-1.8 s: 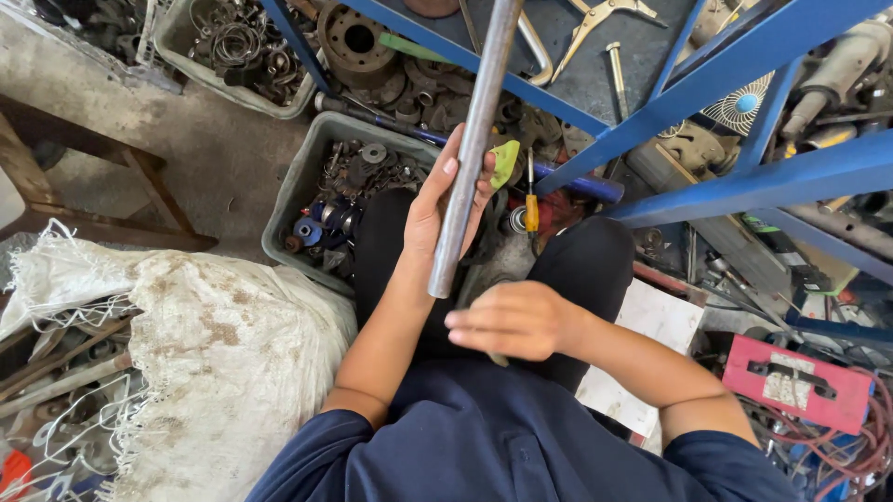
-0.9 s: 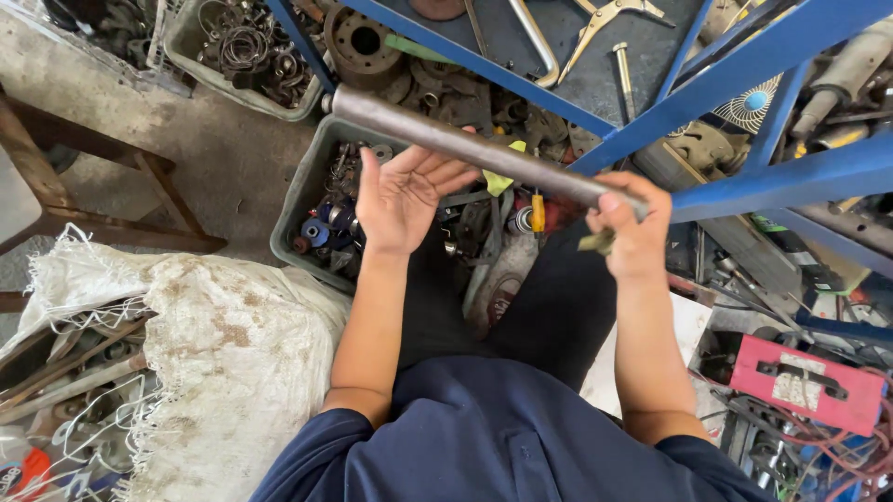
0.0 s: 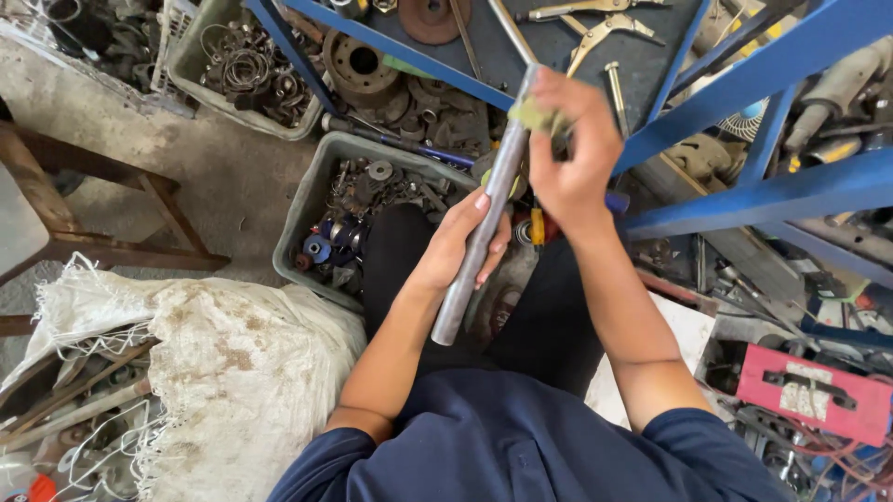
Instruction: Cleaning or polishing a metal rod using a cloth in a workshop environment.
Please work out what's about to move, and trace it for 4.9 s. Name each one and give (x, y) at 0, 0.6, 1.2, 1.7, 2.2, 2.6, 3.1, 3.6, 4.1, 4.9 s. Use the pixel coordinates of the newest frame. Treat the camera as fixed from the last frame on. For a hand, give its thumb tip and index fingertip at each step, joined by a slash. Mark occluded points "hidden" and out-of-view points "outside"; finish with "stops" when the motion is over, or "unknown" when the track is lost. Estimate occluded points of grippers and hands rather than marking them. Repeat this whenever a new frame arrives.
shiny silver metal rod: (488, 206) (481, 208) (465, 203) (456, 205) (461, 200) (461, 202) (460, 198) (455, 180) (457, 187) (451, 178)
small olive-green cloth: (539, 117) (497, 127) (474, 152) (461, 133) (486, 95) (481, 104) (459, 130) (447, 144) (450, 149) (435, 156)
left hand: (483, 195)/(518, 189) (476, 196)/(510, 176) (457, 185)/(484, 194) (451, 185)/(483, 182) (453, 188)/(490, 165) (457, 197)/(487, 163) (454, 195)/(483, 175) (465, 205)/(466, 164) (434, 190)/(460, 197) (453, 194)/(462, 188)
right hand: (545, 116)/(561, 88) (518, 171)/(502, 114) (483, 235)/(459, 164) (479, 219)/(453, 143) (485, 182)/(462, 103) (488, 168)/(465, 91) (477, 211)/(448, 139) (466, 231)/(436, 163) (456, 241)/(433, 169) (459, 247)/(427, 166)

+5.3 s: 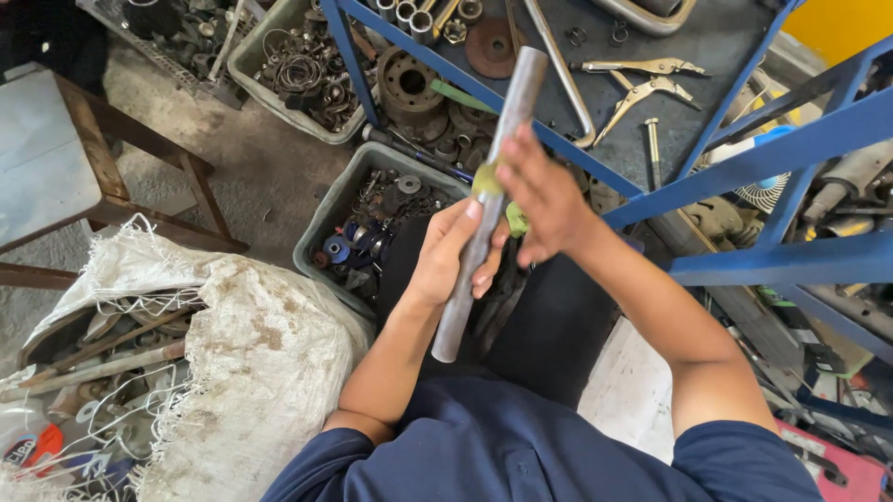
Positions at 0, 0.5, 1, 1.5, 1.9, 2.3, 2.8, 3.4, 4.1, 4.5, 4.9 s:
small olive-green cloth: (490, 179) (518, 123) (526, 88) (484, 212) (471, 175) (516, 100) (482, 180) (460, 244) (449, 260) (489, 125) (447, 267)
left hand: (472, 203)/(499, 227) (475, 197)/(526, 197) (476, 195)/(521, 214) (468, 199)/(501, 223) (464, 192)/(502, 211) (477, 196)/(520, 201) (476, 198)/(508, 224) (434, 188)/(505, 175) (409, 179)/(483, 153) (421, 179)/(498, 168) (402, 172)/(481, 151)
right hand: (521, 261)/(500, 165) (537, 223)/(531, 111) (547, 176)/(544, 63) (501, 300)/(464, 219) (499, 274)/(479, 176) (528, 180)/(533, 82) (506, 250)/(492, 167) (477, 334)/(458, 264) (466, 359)/(441, 277) (509, 213)/(497, 122) (472, 367)/(440, 295)

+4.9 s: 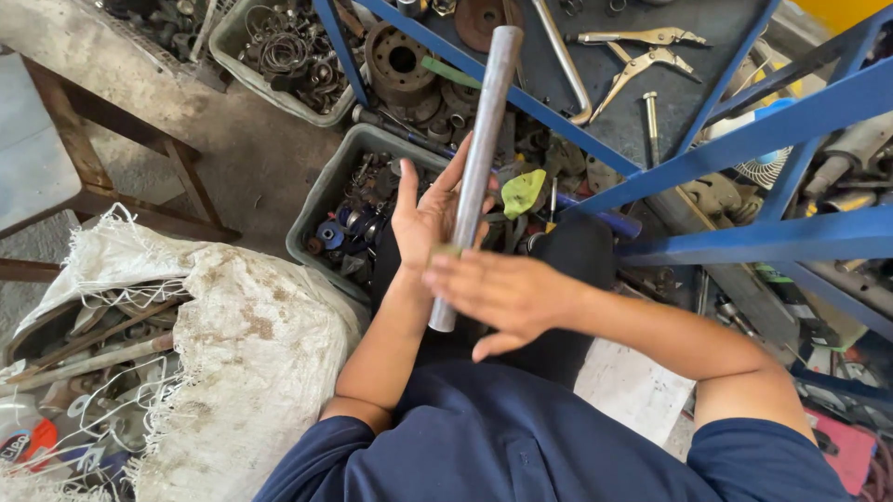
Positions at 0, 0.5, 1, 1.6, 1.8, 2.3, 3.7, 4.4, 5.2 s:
shiny silver metal rod: (476, 179) (488, 183) (488, 183) (470, 191) (471, 187) (487, 204) (492, 210) (497, 201) (477, 194)
small olive-green cloth: (445, 257) (509, 55) (446, 250) (439, 241) (426, 274) (497, 122) (513, 107) (533, 71) (470, 143)
left hand: (396, 160)/(478, 137) (416, 161)/(496, 143) (415, 159)/(488, 143) (407, 161)/(467, 139) (404, 160)/(470, 132) (447, 175)/(492, 154) (479, 188)/(494, 151) (484, 201)/(496, 155) (441, 178)/(476, 154)
right hand: (472, 357)/(439, 285) (521, 143)/(515, 48) (480, 312)/(449, 259) (460, 319)/(440, 257) (462, 346)/(434, 297) (510, 141)/(509, 110) (537, 106)/(534, 87) (563, 74)/(568, 60) (494, 165)/(490, 149)

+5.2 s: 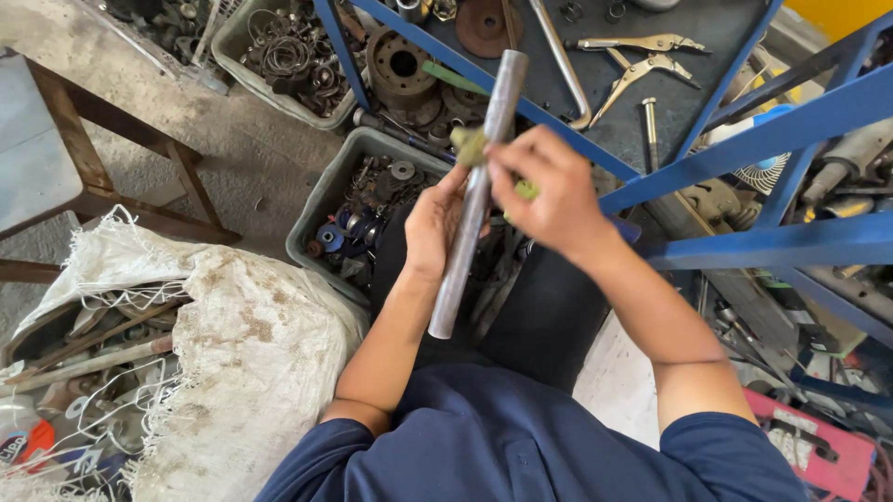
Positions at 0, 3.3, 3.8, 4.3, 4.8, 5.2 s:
dark grey metal pipe: hidden outside outside outside (387, 30) (442, 215)
small olive-green cloth: (470, 145) (539, 243) (538, 242) (540, 238) (536, 248) (528, 222)
right hand: (494, 167)/(491, 152) (544, 246)/(545, 241) (544, 245)/(546, 239) (545, 240)/(546, 236) (545, 248)/(547, 243) (553, 249)/(552, 239)

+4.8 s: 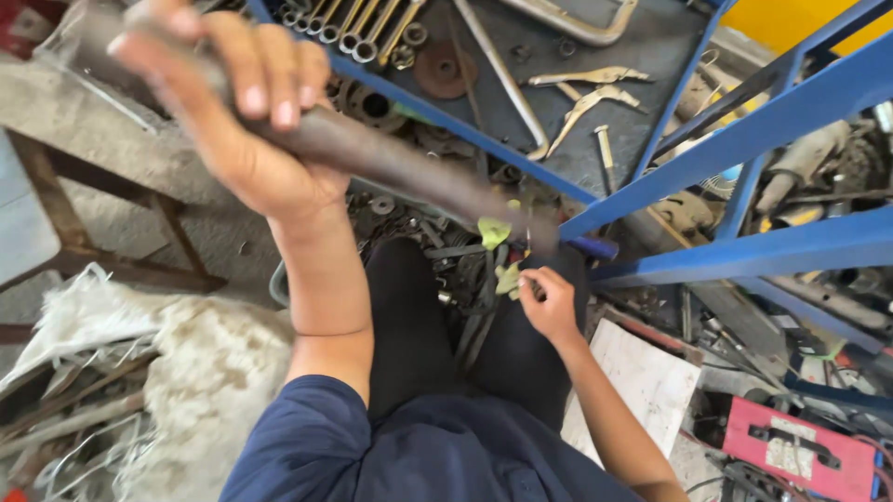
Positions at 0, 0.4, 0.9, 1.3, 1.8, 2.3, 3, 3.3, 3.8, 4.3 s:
dark grey metal pipe: (318, 135) (410, 263) (432, 250) (426, 251) (428, 239) (455, 238) (447, 231) (446, 242) (429, 244) (402, 244)
small olive-green cloth: (511, 282) (488, 270) (381, 323) (411, 181) (398, 282) (461, 210) (434, 233) (436, 204) (401, 184) (383, 295)
left hand: (150, 71)/(227, 68) (389, 111)/(422, 88) (431, 130)/(467, 105) (426, 131)/(472, 106) (426, 120)/(468, 94) (435, 139)/(443, 96) (426, 170)/(460, 129) (424, 179)/(461, 138) (405, 185)/(439, 148) (366, 182)/(392, 140)
right hand: (519, 282)/(521, 276) (514, 295)/(512, 285) (429, 329)/(404, 324) (462, 213)/(434, 197) (437, 281)/(418, 268) (448, 285)/(469, 231) (464, 262)/(447, 248) (463, 220)/(444, 207) (444, 204)/(417, 188) (422, 315)/(388, 298)

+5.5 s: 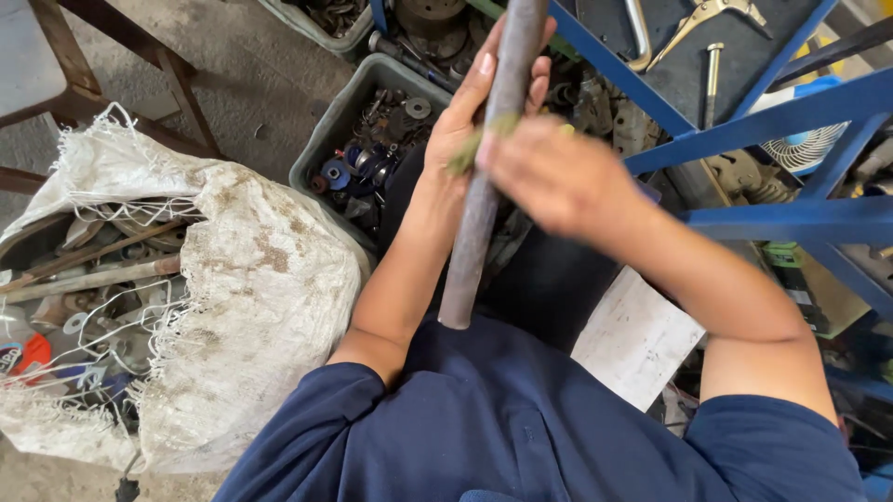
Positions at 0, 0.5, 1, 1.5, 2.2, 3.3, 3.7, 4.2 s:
dark grey metal pipe: (493, 153) (498, 155) (499, 156) (498, 151) (504, 154) (498, 160) (507, 158) (509, 169)
small olive-green cloth: (477, 144) (504, 72) (461, 272) (507, 63) (516, 32) (529, 14) (537, 101) (575, 119)
left hand: (482, 56)/(510, 9) (489, 71)/(505, 36) (498, 60)/(522, 17) (493, 66)/(515, 34) (500, 65)/(529, 48) (501, 73)/(533, 54) (507, 73)/(559, 68) (507, 67)/(571, 52)
right hand: (510, 169)/(486, 151) (538, 109)/(509, 90) (495, 281)/(472, 274) (543, 102)/(516, 85) (569, 69)/(539, 45) (610, 48)/(563, 22) (555, 167)/(524, 140) (541, 171)/(539, 161)

